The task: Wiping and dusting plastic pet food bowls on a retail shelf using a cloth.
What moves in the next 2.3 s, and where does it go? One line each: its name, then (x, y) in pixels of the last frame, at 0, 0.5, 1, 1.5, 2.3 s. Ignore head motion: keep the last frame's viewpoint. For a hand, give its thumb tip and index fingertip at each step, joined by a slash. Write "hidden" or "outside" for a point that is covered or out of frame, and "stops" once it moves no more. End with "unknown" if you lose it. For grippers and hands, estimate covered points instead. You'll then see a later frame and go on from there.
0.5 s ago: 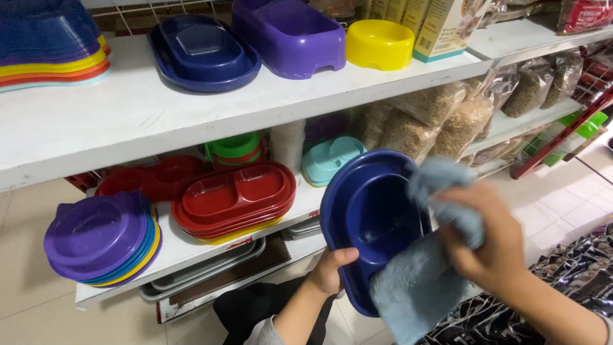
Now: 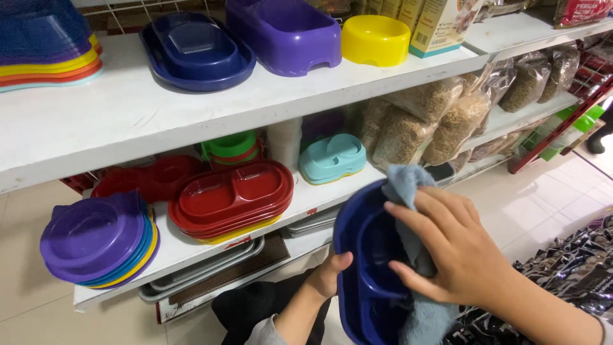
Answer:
dark blue double pet bowl: (385, 264) (390, 257) (382, 245) (381, 241) (380, 248)
light blue cloth: (421, 257) (443, 237) (421, 235) (415, 247) (409, 256)
left hand: (348, 256)/(379, 235) (358, 254)/(377, 228) (356, 251)/(371, 226) (354, 253)/(368, 221) (349, 257)/(366, 217)
right hand: (395, 261)/(394, 201) (470, 187)/(472, 171) (434, 229)/(440, 193) (404, 229)/(417, 175) (411, 223)/(418, 184)

